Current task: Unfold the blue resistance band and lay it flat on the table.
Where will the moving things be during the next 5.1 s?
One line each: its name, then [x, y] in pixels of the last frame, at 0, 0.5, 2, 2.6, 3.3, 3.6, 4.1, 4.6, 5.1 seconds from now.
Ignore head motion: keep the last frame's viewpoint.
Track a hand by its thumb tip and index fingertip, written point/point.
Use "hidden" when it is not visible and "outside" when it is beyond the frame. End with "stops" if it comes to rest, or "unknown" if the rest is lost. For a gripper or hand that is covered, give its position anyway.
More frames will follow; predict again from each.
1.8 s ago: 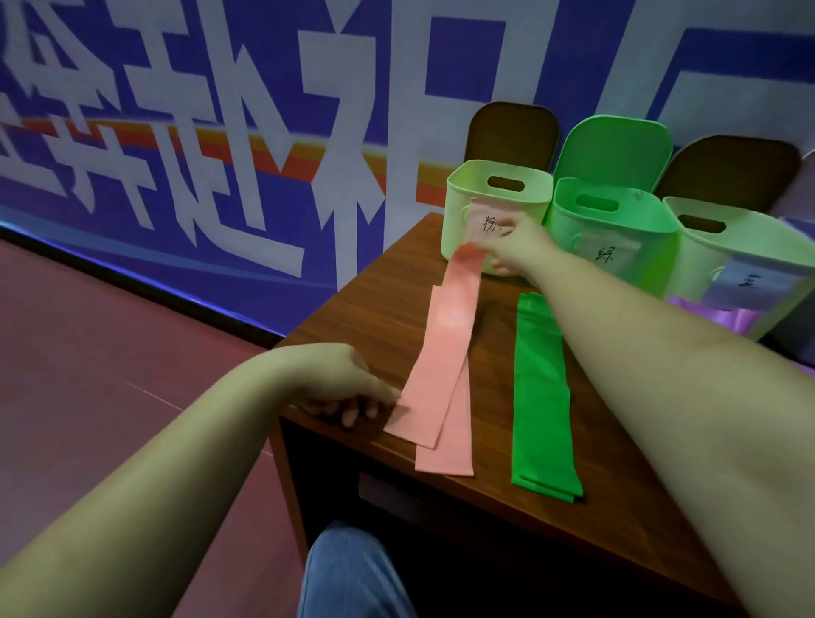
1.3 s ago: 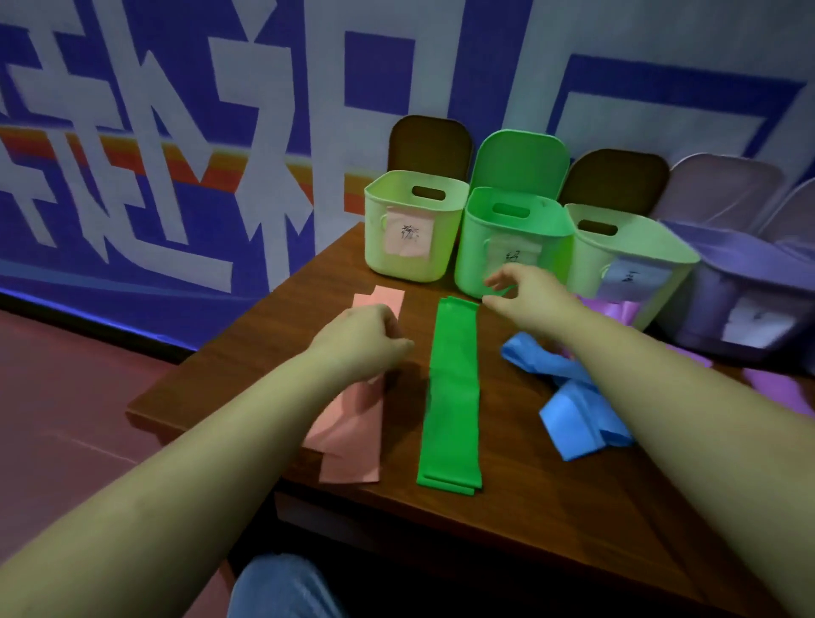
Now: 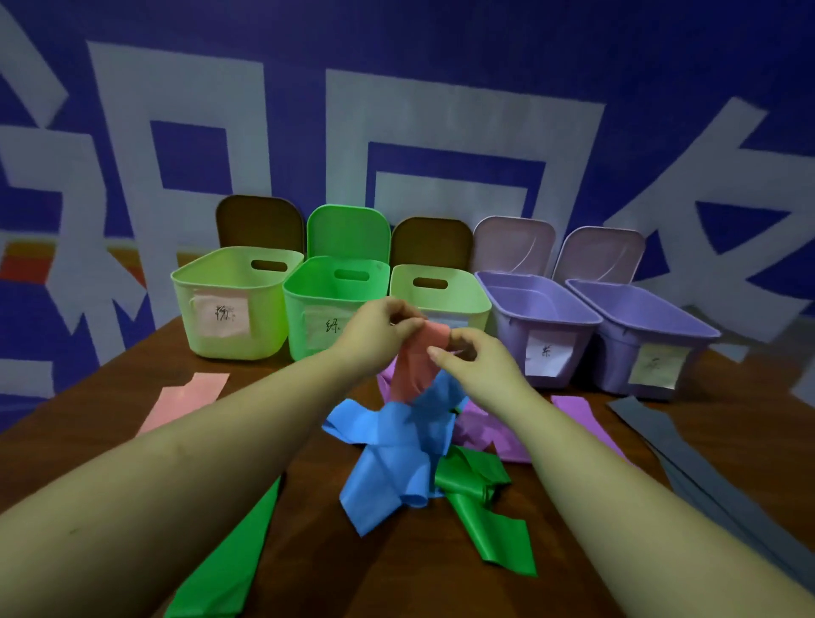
pink resistance band: [415, 363] [427, 310] [454, 337] [278, 383] [142, 465] [122, 482] [165, 480] [153, 464] [153, 464]
left hand: [420, 319]/[423, 320] [384, 252]/[395, 254] [428, 368]/[409, 394] [223, 397]/[212, 425] [84, 507]/[62, 517] [153, 416]/[143, 392] [179, 414]/[199, 398] [199, 407]/[222, 381] [404, 410]/[400, 395]
right hand: [427, 348]/[434, 335] [443, 309]/[443, 316] [559, 222]/[554, 232] [419, 297]/[419, 302] [217, 323]/[220, 328] [188, 337]/[184, 343] [191, 401]/[201, 373] [278, 422]/[278, 390] [408, 417]/[413, 395]

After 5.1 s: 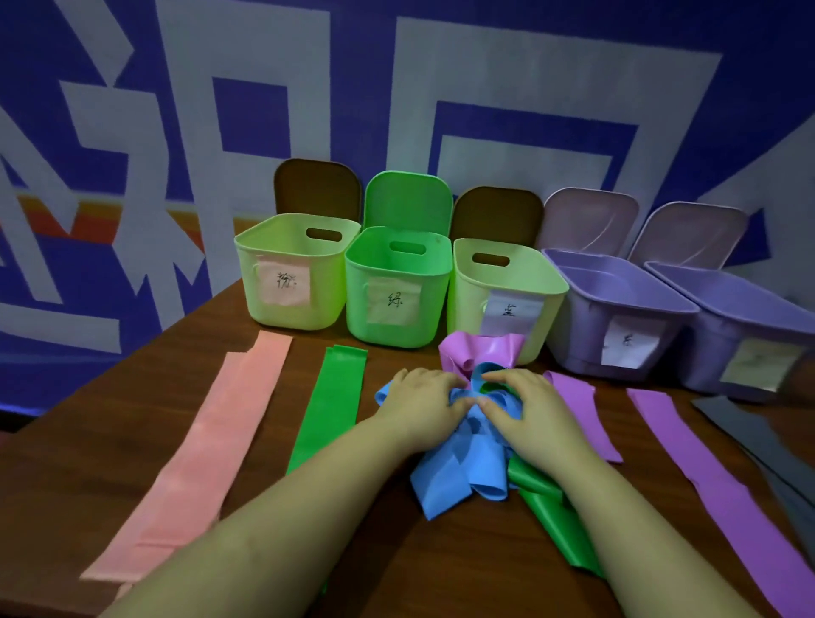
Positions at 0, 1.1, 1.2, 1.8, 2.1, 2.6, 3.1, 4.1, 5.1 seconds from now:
blue resistance band: [490, 378] [518, 391] [507, 394] [492, 371] [486, 384] [456, 363] [468, 382] [484, 348] [503, 402]
left hand: [474, 394]/[467, 377] [500, 406]/[500, 365] [497, 401]/[486, 383] [515, 390]/[506, 360] [485, 381]/[492, 392] [448, 333]/[452, 348] [463, 353]/[469, 357] [392, 303]/[401, 327] [383, 297]/[385, 289]
right hand: [478, 401]/[482, 378] [495, 391]/[493, 387] [489, 392]/[487, 388] [532, 351]/[491, 350] [516, 365]/[506, 335] [492, 396]/[504, 409] [474, 410]/[487, 395] [570, 355]/[577, 348] [546, 407]/[566, 423]

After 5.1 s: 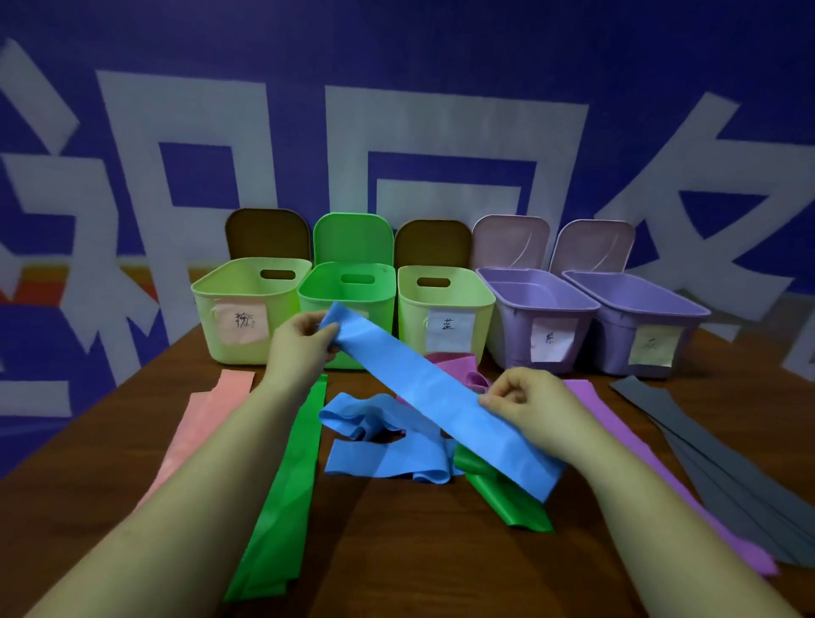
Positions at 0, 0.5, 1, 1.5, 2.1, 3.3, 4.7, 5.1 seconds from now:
blue resistance band: [439, 398] [414, 523] [406, 519] stops
green resistance band: [503, 491] [503, 491] [490, 472] [508, 458] [532, 406] [482, 437] [350, 365] [311, 405]
left hand: [333, 324]/[335, 317] [336, 368]/[337, 369] [429, 430]/[433, 413] [490, 391]/[484, 406] [510, 415]/[500, 432] [409, 392]/[403, 379] [244, 284]/[247, 287] [189, 393]/[190, 390]
right hand: [475, 398]/[491, 408] [431, 509]/[452, 519] [485, 466]/[495, 447] [522, 394]/[536, 409] [558, 317]/[550, 334] [465, 396]/[478, 418] [450, 397]/[447, 387] [438, 371]/[444, 353]

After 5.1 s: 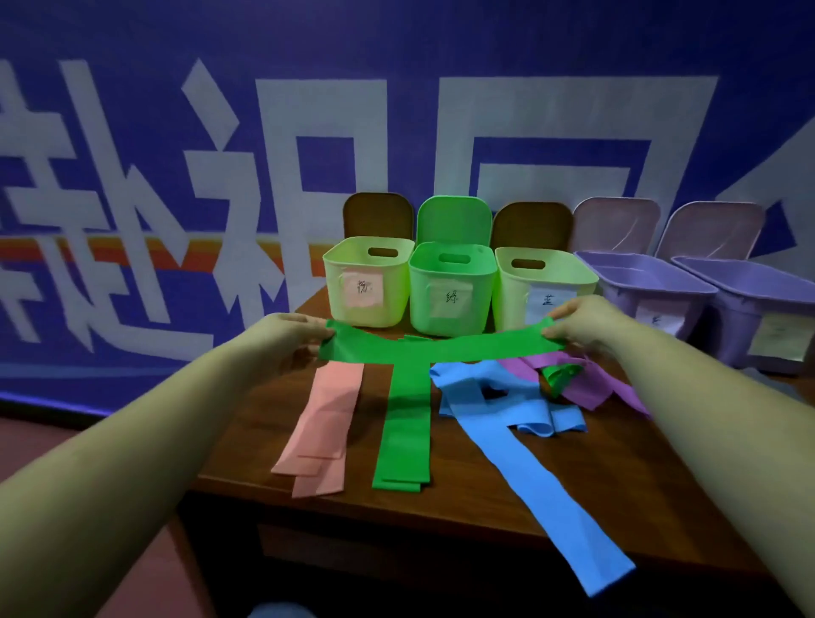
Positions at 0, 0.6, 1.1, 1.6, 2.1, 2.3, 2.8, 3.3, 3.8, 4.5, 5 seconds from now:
green resistance band: [439, 349] [384, 387] [366, 381] [382, 372] [394, 383] [397, 387] [460, 336] stops
green resistance band: [560, 377] [560, 377] [560, 377] [560, 377] [560, 377] [560, 377] [564, 374] [568, 372] [570, 365] [550, 331] [545, 326]
left hand: [339, 335]/[337, 334] [347, 449]/[376, 419] [387, 392]/[390, 378] [422, 414]/[415, 371] [420, 403]/[411, 357] [421, 403]/[411, 356] [486, 383]/[498, 333] [581, 378]/[564, 366] [554, 333]/[551, 351] [477, 290]/[507, 296] [441, 298]/[460, 297]
right hand: [544, 338]/[547, 323] [454, 300]/[460, 297] [422, 294]/[424, 291] [415, 305]/[420, 301] [411, 337]/[406, 319] [411, 349]/[404, 335] [500, 354]/[499, 344] [578, 362]/[583, 373] [562, 371]/[567, 364] [601, 355]/[597, 332] [656, 355]/[651, 324]

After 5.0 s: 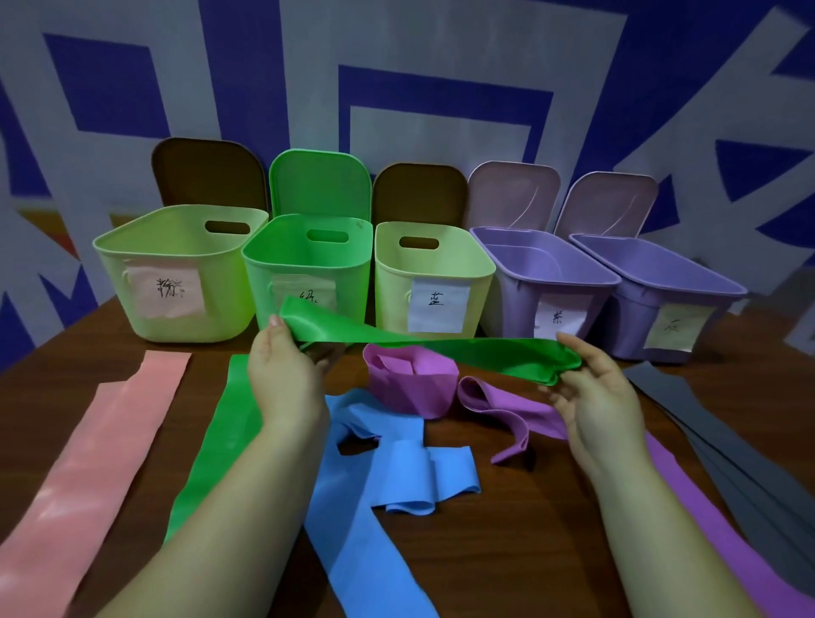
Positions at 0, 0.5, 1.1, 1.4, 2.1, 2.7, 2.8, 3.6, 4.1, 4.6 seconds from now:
green resistance band: [427, 347] [412, 378] [442, 390] [405, 367] [404, 355] [439, 369] [447, 359] outside outside outside
left hand: [272, 314]/[299, 312] [321, 306]/[348, 296] [405, 324]/[409, 362] [300, 287]/[330, 316] [233, 297]/[262, 287] [333, 254]/[365, 274] [311, 245]/[339, 262] outside [51, 233]/[80, 267] [163, 244]/[163, 274]
right hand: [561, 373]/[556, 336] [581, 340]/[558, 348] [427, 419]/[436, 411] [451, 430]/[462, 431] [524, 384]/[530, 349] [534, 379]/[537, 360] [539, 380]/[539, 368] [248, 536]/[250, 533] outside [170, 366]/[216, 331]

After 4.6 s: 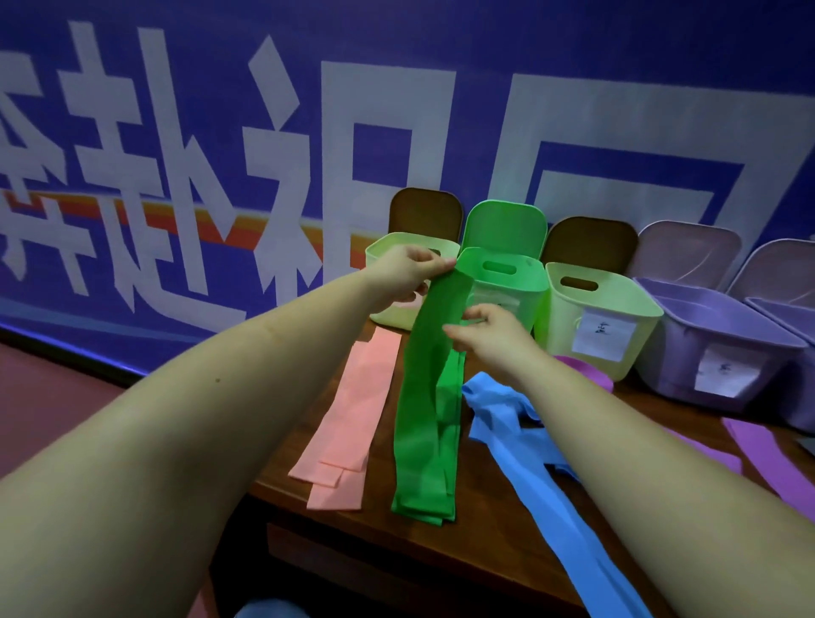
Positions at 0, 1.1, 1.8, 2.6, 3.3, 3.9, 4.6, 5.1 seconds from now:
green resistance band: [427, 382] [425, 415] [459, 425] stops
purple resistance band: [586, 372] [586, 372] [603, 383] [600, 362] [634, 340] [638, 306] outside outside
left hand: [455, 257]/[449, 274] [464, 363]/[468, 352] [592, 398]/[582, 364] [601, 338]/[605, 334] [637, 265]/[636, 278] [645, 129]/[647, 166] [727, 278]/[722, 295] outside/[814, 392]
right hand: [440, 328]/[457, 316] [495, 367]/[494, 356] [607, 415]/[622, 391] [609, 336]/[602, 335] [624, 283]/[644, 267] [617, 295]/[609, 301] [797, 449]/[789, 448] outside

